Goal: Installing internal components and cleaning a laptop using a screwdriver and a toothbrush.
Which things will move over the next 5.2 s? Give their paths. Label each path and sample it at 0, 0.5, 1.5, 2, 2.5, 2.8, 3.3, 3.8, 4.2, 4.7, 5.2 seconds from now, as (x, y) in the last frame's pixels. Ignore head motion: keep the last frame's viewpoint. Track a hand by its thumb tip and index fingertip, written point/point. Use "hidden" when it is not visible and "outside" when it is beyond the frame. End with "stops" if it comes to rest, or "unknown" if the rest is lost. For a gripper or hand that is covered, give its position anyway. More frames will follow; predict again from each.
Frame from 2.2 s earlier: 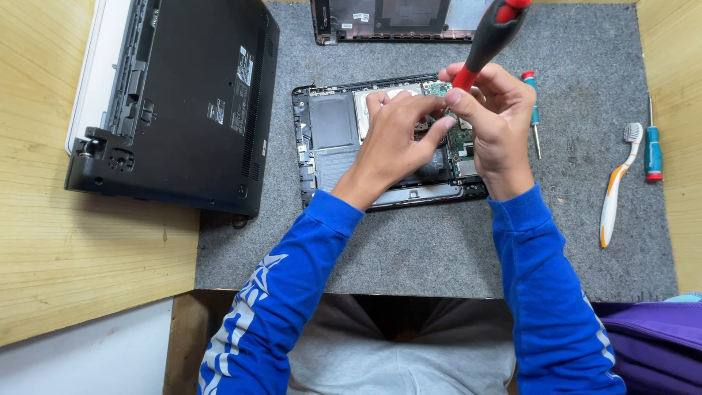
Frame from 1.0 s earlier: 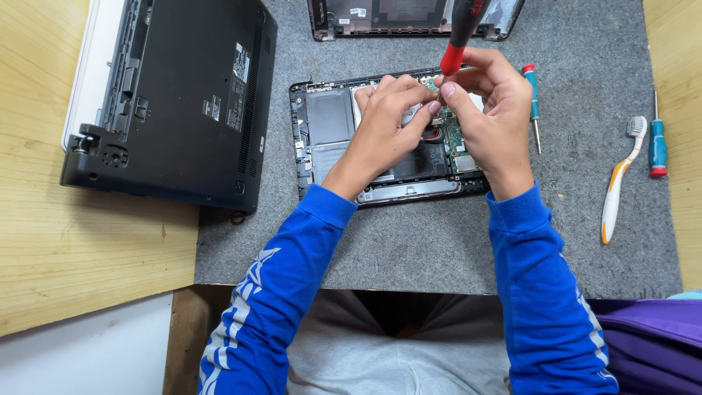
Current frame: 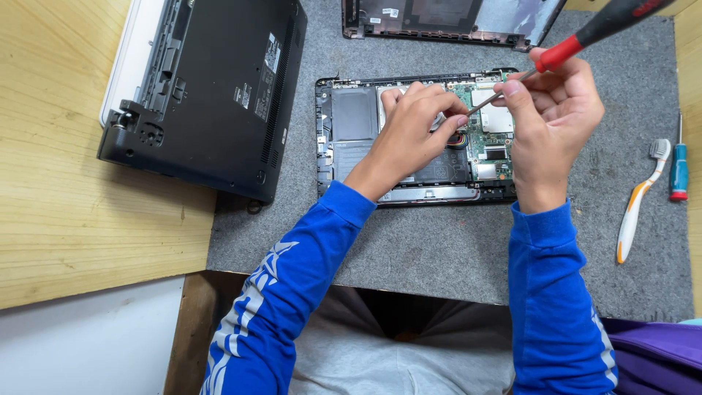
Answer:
large red and black screwdriver: (566, 50) (619, 61) (538, 52) (572, 37) (647, 76) (584, 38) (552, 48) (648, 36) (649, 48) (645, 111) (641, 97)
laptop bottom cover with silver lining: (450, 16) (450, 16) (450, 16) (528, 35) (523, 45) (520, 53) (537, 51) (591, 71) stops
open laptop with exposed internals: (422, 139) (422, 139) (422, 139) (422, 139) (422, 139) (422, 139) (461, 146) (489, 168) stops
left hand: (462, 119)/(465, 123) (422, 134)/(446, 125) (384, 79)/(397, 84) (365, 19)/(372, 48) outside (389, 18)/(388, 49) (408, 34)/(408, 55) (417, 26)/(418, 39) (440, 27)/(438, 10) (486, 64)/(492, 33) (481, 64)/(467, 45)
right hand: (505, 79)/(535, 58) (621, 86)/(603, 118) (537, 80)/(532, 79) (572, 68)/(552, 74) (674, 54)/(642, 57) (581, 62)/(560, 71) (555, 80)/(561, 89) (645, 47)/(602, 48) (595, 49)/(562, 55) (593, 67)/(583, 56) (580, 76)/(555, 80)

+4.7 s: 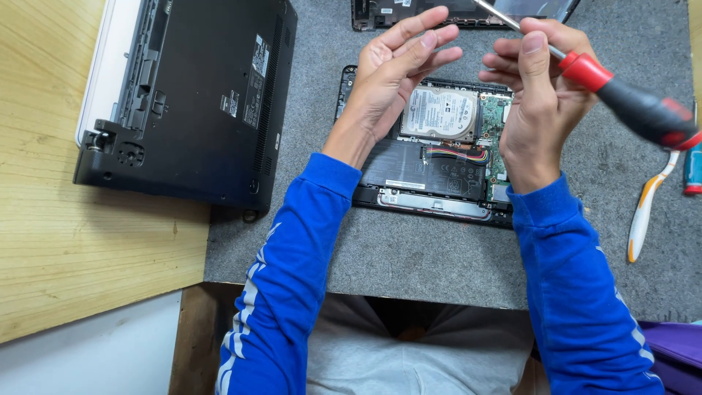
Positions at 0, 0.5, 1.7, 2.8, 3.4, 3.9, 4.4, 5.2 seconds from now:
large red and black screwdriver: (592, 77) (580, 58) (573, 60) (623, 44) (563, 84) (549, 86) (534, 78) (529, 91)
left hand: (433, 42)/(443, 14) (432, 44)/(420, 27) (420, 34)/(431, 34) (437, 59)/(447, 59) (455, 183)/(479, 94) (464, 163)/(484, 94) outside/(614, 18) (664, 4)/(628, 42)
right hand: (531, 33)/(527, 26) (512, 40)/(496, 50) (506, 39)/(490, 46) (560, 44)/(527, 72) (514, 95)/(507, 112) (497, 97)/(501, 113) (497, 121)/(522, 148) (479, 111)/(484, 106)

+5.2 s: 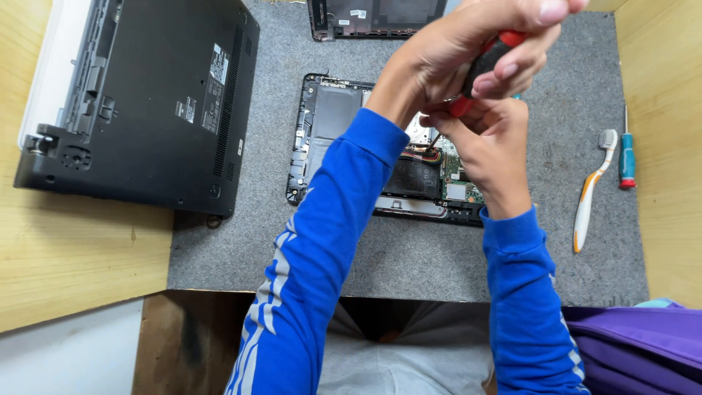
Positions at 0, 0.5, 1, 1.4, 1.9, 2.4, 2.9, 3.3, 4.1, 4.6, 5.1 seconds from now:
large red and black screwdriver: (469, 93) (465, 90) (477, 97) (473, 87) (476, 91) (484, 98) (560, 99) (580, 101) (621, 87) (570, 102) (593, 110)
left hand: (564, 13)/(544, 47) (558, 38)/(512, 53) (578, 36)/(556, 55) (571, 19)/(529, 38) (565, 29)/(549, 23) (580, 31)/(539, 25) (464, 14)/(452, 27) (479, 122)/(460, 133) (314, 40)/(327, 32) (275, 84)/(267, 61) (318, 31)/outside
right hand: (431, 114)/(435, 109) (451, 107)/(471, 100) (465, 105)/(476, 91) (472, 108)/(471, 84) (451, 98)/(469, 102) (446, 86)/(483, 110) (562, 60)/(574, 92) (616, 65)/(612, 79) (627, 54)/(613, 84) (522, 104)/(566, 81) (531, 58)/(562, 33)

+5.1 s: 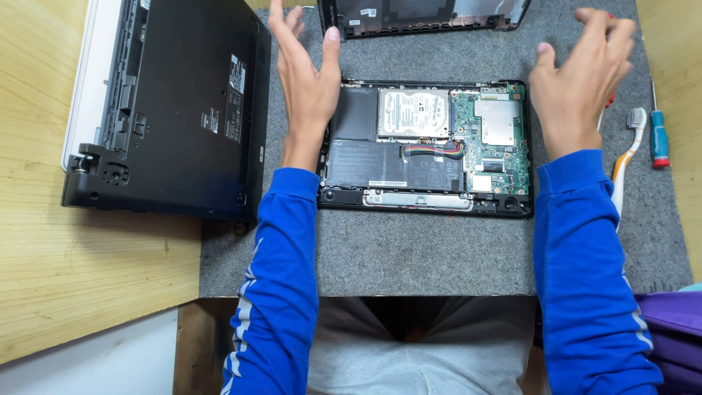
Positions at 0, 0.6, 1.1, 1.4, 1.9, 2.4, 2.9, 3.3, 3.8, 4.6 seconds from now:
white and orange toothbrush: (621, 168) (621, 168) (621, 168) (638, 150) (543, 179) (402, 232) (534, 214) (553, 155) (556, 160) (556, 160)
laptop bottom cover with silver lining: (423, 13) (424, 6) (443, 12) outside outside (412, 6) (413, 3) outside outside outside
left hand: (330, 33)/outside (316, 34)/(320, 16) (325, 44)/(331, 35) (306, 31)/(310, 27) (320, 54)/(291, 40) (333, 81)/(301, 84) (330, 89)/(319, 84) (334, 77)/(309, 98) (336, 75)/(315, 92) (340, 76)/(317, 86)
right hand: (545, 45)/(577, 17) (535, 39)/(538, 39) (538, 70)/(549, 70) (608, 106)/(640, 94) (542, 209)/(550, 206) (420, 244)/(421, 246) (529, 234)/(540, 240) (542, 186)/(558, 168) (456, 157)/(460, 142) (458, 149)/(456, 138)

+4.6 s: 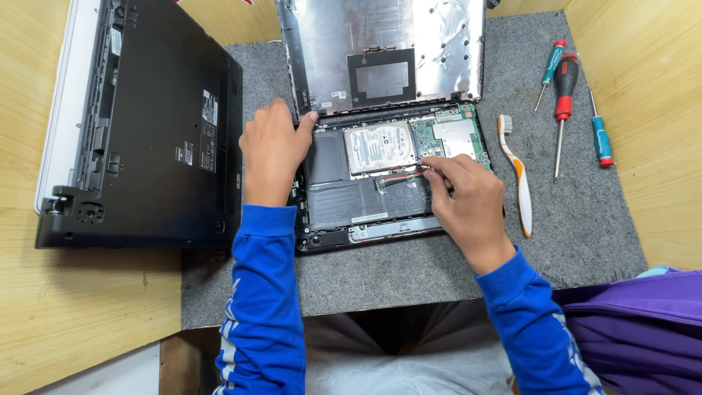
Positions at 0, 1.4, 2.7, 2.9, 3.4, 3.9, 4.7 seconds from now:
white and orange toothbrush: (519, 172) (532, 167) (453, 245) (397, 261) (332, 245) (340, 203) (404, 172)
left hand: (309, 114)/(289, 125) (313, 113)/(286, 124) (304, 106)/(285, 130) (302, 103)/(283, 130) (306, 101)/(278, 123) (309, 103)/(277, 126) (304, 101)/(291, 127)
right hand: (430, 169)/(426, 160) (536, 188)/(536, 172) (449, 264)/(455, 248) (403, 278)/(403, 261) (339, 263)/(339, 243) (347, 210)/(346, 200) (413, 186)/(411, 183)

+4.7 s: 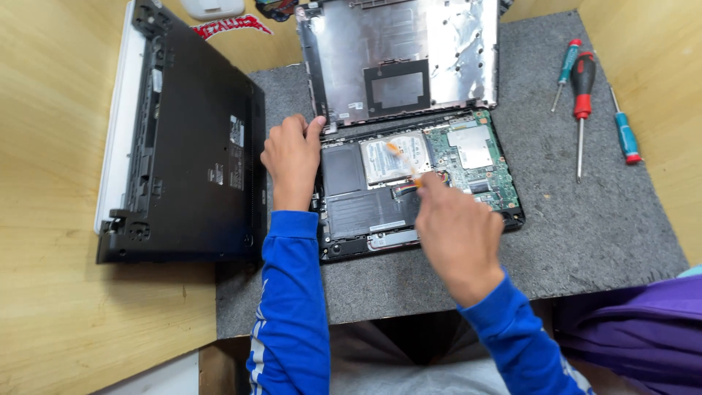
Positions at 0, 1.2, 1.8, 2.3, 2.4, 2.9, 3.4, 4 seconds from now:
white and orange toothbrush: (418, 181) (509, 171) (492, 150) (473, 188) (495, 168) (478, 209) (526, 220) (519, 236)
left hand: (318, 118)/(307, 144) (308, 115)/(305, 136) stops
right hand: (427, 194)/(426, 192) (511, 187)/(511, 185) (496, 159)/(495, 158) (484, 189)/(483, 187) (498, 181)/(499, 176) (485, 230)/(490, 223) (520, 239)/(527, 231) (512, 258)/(520, 247)

